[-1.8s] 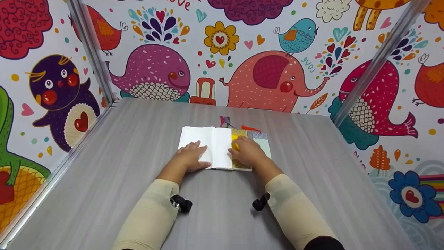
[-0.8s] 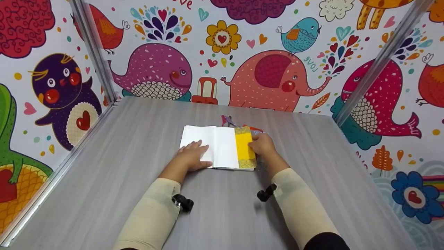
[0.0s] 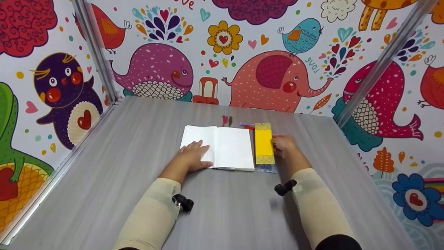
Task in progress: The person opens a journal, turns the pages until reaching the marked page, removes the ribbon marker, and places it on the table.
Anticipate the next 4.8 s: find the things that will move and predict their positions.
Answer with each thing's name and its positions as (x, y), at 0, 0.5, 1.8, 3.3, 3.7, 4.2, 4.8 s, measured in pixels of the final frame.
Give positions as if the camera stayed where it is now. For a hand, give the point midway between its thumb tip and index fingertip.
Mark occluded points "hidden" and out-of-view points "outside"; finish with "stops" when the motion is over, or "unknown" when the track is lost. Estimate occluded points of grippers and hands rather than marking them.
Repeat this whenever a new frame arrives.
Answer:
yellow bookmark with lilac tassel: (264, 144) (280, 146) (280, 153) stops
right hand: (271, 141) (288, 145) (281, 144) (235, 157) (234, 160) (237, 164) (240, 165)

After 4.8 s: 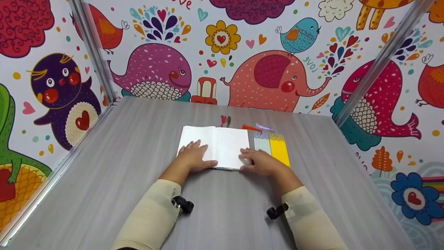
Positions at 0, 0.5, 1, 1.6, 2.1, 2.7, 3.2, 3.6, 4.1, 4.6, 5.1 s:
right hand: (238, 165) (240, 164) (237, 155) (236, 153) (240, 144) (238, 154) unknown

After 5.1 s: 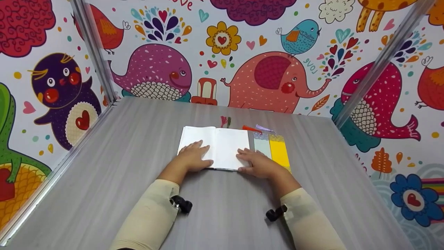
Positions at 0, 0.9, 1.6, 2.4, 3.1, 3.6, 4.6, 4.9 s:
left hand: (211, 156) (215, 158) (216, 158) (215, 149) (217, 149) (214, 152) unknown
right hand: (237, 165) (239, 157) (235, 149) (234, 145) (230, 148) (225, 147) (216, 148) (217, 150)

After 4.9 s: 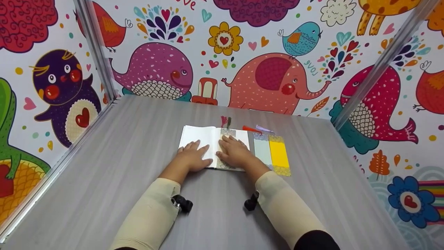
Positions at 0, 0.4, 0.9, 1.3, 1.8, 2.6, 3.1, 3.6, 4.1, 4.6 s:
cream bookmark with green tassel: (228, 149) (234, 149) (241, 149) (242, 149) (243, 149) (257, 144) (285, 146) (298, 153) stops
right hand: (217, 149) (224, 150) (232, 151) (240, 146) (246, 147) (262, 141) (291, 145) (305, 152) (303, 156) (300, 150)

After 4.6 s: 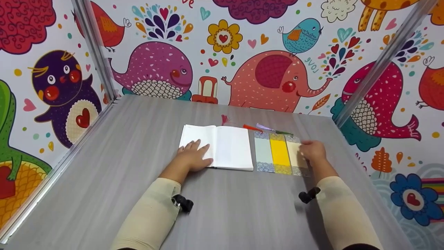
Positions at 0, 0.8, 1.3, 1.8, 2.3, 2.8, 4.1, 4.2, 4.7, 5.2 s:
right hand: (301, 149) (260, 142) (240, 148) (234, 156) (234, 158) (235, 162) (238, 150) (239, 150) (238, 145) (236, 156)

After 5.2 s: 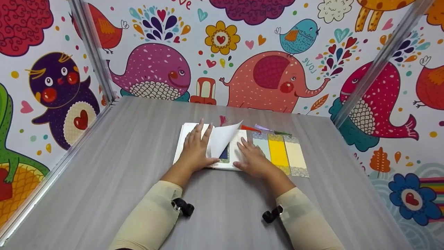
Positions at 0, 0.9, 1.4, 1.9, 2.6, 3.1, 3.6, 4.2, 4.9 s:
navy bookmark with pink tassel: (224, 151) (224, 151) (224, 151) (224, 151) (224, 151) (222, 144) (231, 145) (241, 145) (242, 145)
left hand: (215, 145) (212, 148) (211, 154) (209, 157) stops

